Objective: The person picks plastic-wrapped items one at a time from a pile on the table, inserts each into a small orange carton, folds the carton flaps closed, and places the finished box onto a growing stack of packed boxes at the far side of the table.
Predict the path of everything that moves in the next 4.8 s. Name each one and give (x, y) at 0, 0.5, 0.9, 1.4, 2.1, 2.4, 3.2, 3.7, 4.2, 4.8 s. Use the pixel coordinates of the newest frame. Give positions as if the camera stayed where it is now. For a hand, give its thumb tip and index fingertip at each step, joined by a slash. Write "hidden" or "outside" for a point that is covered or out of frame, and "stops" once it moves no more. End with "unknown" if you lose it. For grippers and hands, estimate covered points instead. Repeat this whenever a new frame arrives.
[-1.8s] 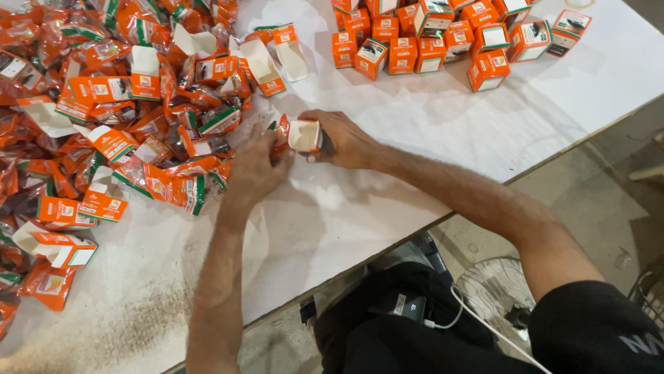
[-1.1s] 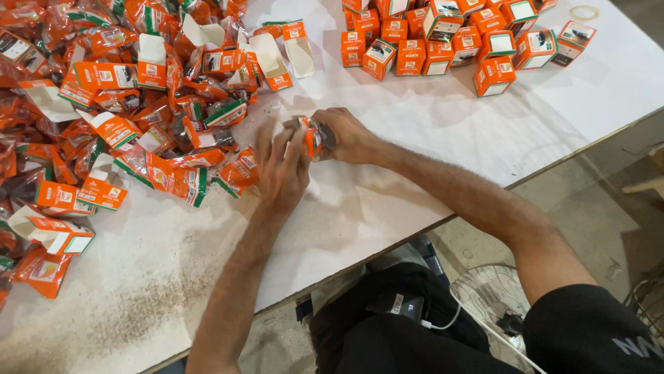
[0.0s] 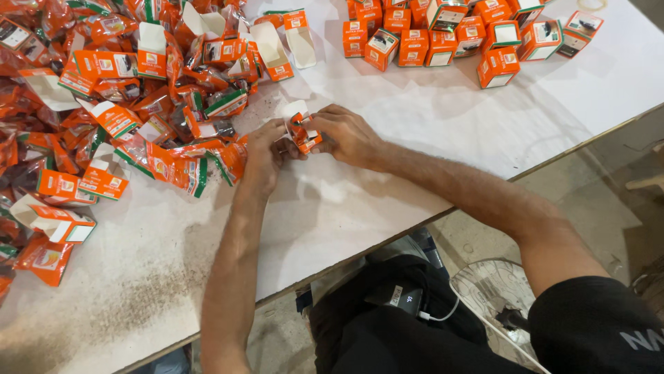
small orange carton: (304, 133) (310, 132) (314, 131) (326, 71) hidden hidden hidden hidden hidden hidden
small orange carton: (275, 58) (275, 58) (275, 58) (275, 58) (306, 124) (309, 132) (307, 137) (304, 138) (308, 131) (328, 51)
orange plastic-wrapped item: (232, 160) (232, 160) (232, 160) (232, 160) (238, 153) (275, 131) (302, 129) hidden hidden hidden
left hand: (287, 130)/(294, 129) (304, 142)/(304, 125) (304, 139)/(303, 130) (288, 115)/(285, 97) (250, 173)/(245, 151) (280, 146)/(278, 135) (299, 123)/(285, 118) (294, 125)/(292, 122) (304, 143)/(301, 132) (297, 108)/(283, 87)
right hand: (313, 154)/(305, 128) (308, 153)/(319, 121) (308, 153)/(319, 118) (319, 104)/(332, 57) (312, 143)/(303, 107) (316, 150)/(311, 115) (310, 151)/(308, 116) (315, 148)/(301, 123) (306, 151)/(318, 116) (324, 93)/(340, 51)

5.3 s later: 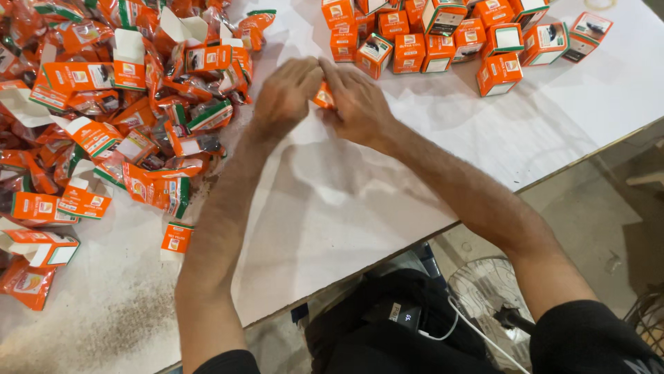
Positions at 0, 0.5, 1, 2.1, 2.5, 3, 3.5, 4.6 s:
small orange carton: (324, 95) (318, 110) (309, 137) (300, 140) (306, 137) (308, 137) (348, 12) hidden
small orange carton: hidden hidden (271, 71) (271, 71) (271, 71) (271, 71) (272, 67) (311, 135)
orange plastic-wrapped item: (253, 28) (297, 69) (302, 138) (294, 135) hidden hidden hidden hidden
orange plastic-wrapped item: hidden hidden (233, 103) (233, 103) (233, 103) (233, 103) (233, 103) (300, 121)
left hand: (303, 69)/(311, 50) (290, 68)/(290, 44) (303, 152)/(300, 130) (283, 130)/(288, 130) (300, 141)/(299, 123) (306, 155)/(302, 144) (289, 84)/(277, 53) (296, 129)/(293, 119)
right hand: (322, 109)/(328, 55) (322, 130)/(319, 94) (308, 158)/(300, 130) (310, 155)/(299, 129) (304, 154)/(310, 126) (310, 151)/(305, 124) (327, 78)/(341, 22) (309, 152)/(306, 118)

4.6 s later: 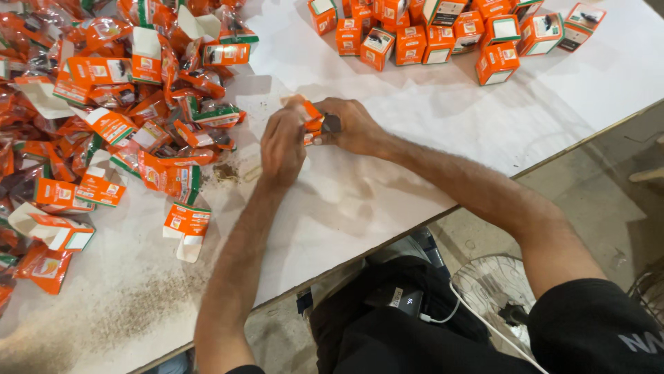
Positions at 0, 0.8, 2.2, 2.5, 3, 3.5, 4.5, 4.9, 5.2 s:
small orange carton: (316, 127) (307, 127) (314, 95) (345, 3) hidden hidden hidden hidden hidden
small orange carton: (200, 27) (200, 27) (200, 27) (199, 26) (309, 119) (310, 120) (306, 128) stops
orange plastic-wrapped item: (219, 115) (219, 115) (219, 115) (219, 115) (219, 115) (266, 103) (294, 121) hidden hidden
left hand: (303, 121)/(300, 110) (296, 117)/(297, 115) (295, 124)/(287, 101) (211, 48)/(214, 28) (258, 120)/(263, 97) (271, 112)/(266, 94) (300, 117)/(290, 116) (299, 116)/(294, 113) (306, 136)/(302, 120)
right hand: (314, 145)/(311, 111) (317, 142)/(306, 114) (324, 101)/(321, 78) (325, 95)/(329, 49) (313, 137)/(307, 100) (316, 141)/(308, 104) (319, 142)/(302, 111) (315, 144)/(308, 118) (310, 143)/(322, 112)

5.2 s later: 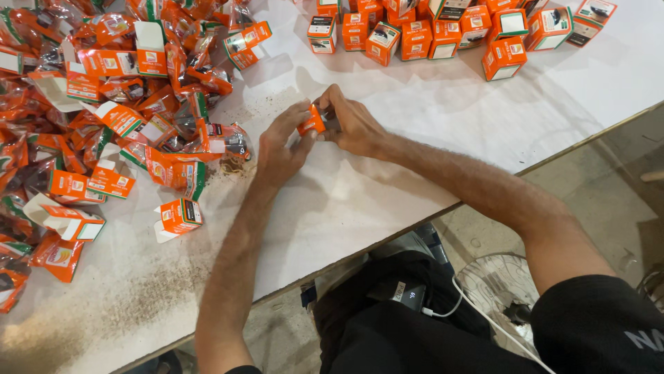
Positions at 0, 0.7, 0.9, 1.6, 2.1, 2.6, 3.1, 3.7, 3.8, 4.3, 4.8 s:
small orange carton: (314, 121) (349, 7) outside hidden hidden hidden hidden hidden hidden hidden hidden
small orange carton: (248, 39) (248, 39) (255, 39) (305, 126) (317, 122) (312, 125) (306, 127) (310, 123) (314, 122) (308, 109) hidden
orange plastic-wrapped item: (226, 140) (226, 140) (230, 138) (240, 129) (305, 117) (303, 117) (298, 124) hidden hidden hidden hidden
left hand: (310, 131)/(307, 115) (273, 79)/(257, 41) (272, 60)/(258, 28) (249, 144)/(251, 125) (309, 137)/(310, 116) (303, 117)/(292, 112) (285, 120)/(290, 113) (305, 132)/(303, 120) (305, 130)/(303, 122) (294, 128)/(290, 117) (311, 11)/outside
right hand: (314, 138)/(326, 107) (332, 77)/(339, 37) (324, 102)/(329, 49) (316, 144)/(307, 106) (318, 147)/(312, 112) (317, 144)/(311, 106) (320, 141)/(301, 116) (314, 142)/(321, 106) (315, 142)/(320, 106) (319, 131)/(309, 104) (330, 99)/(332, 52)

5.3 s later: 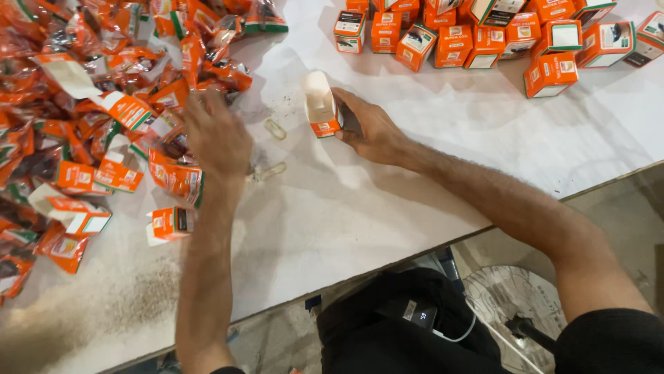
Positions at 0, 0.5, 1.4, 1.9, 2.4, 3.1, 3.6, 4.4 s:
small orange carton: (324, 112) (326, 125) (323, 136) (320, 133) (320, 139) (331, 137) (334, 137) (361, 73)
small orange carton: (171, 223) (171, 223) (171, 223) (171, 223) (171, 223) (171, 223) (171, 223) (323, 175)
orange plastic-wrapped item: (205, 107) (286, 135) (317, 126) (317, 123) (312, 129) hidden hidden hidden
left hand: (247, 120)/(231, 106) (288, 135)/(284, 118) (322, 117)/(317, 107) (315, 129)/(300, 108) (314, 131)/(311, 122) (327, 143)/(324, 123) (329, 136)/(328, 128) (294, 181)/(297, 158)
right hand: (338, 136)/(334, 89) (341, 138)/(328, 103) (335, 149)/(324, 96) (334, 146)/(324, 95) (340, 143)/(316, 116) (337, 142)/(334, 114) (342, 143)/(337, 110) (320, 180)/(297, 134)

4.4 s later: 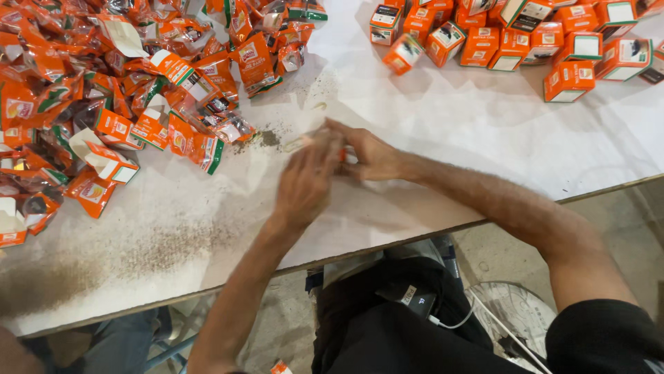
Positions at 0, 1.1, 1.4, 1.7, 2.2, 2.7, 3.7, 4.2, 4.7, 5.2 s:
small orange carton: (340, 155) (354, 114) (355, 116) (356, 115) (352, 112) (348, 116) (357, 108) hidden hidden hidden
small orange carton: (173, 68) (173, 68) (173, 68) (173, 68) (173, 68) (173, 68) (173, 68) (166, 61) (366, 88) (353, 106)
orange plastic-wrapped item: (232, 129) (344, 104) (345, 105) (344, 104) (343, 108) (344, 108) hidden hidden hidden hidden
orange plastic-wrapped item: (256, 64) (256, 64) (256, 64) (256, 64) (256, 64) (256, 64) (256, 64) (256, 64) (256, 64) (287, 89)
left hand: (311, 161)/(317, 138) (342, 123)/(338, 106) (348, 108)/(342, 107) (350, 108)/(342, 104) (345, 103)/(338, 97) (334, 105)/(345, 104) (352, 125)/(350, 117) (229, 83)/(182, 38) (295, 91)/(295, 44) (298, 104)/(282, 84)
right hand: (335, 163)/(320, 116) (343, 141)/(348, 100) (342, 139)/(349, 99) (345, 137)/(350, 99) (349, 134)/(356, 89) (356, 128)/(349, 104) (352, 127)/(363, 90) (374, 65)/(400, 11) (353, 116)/(360, 71) (349, 130)/(348, 96)

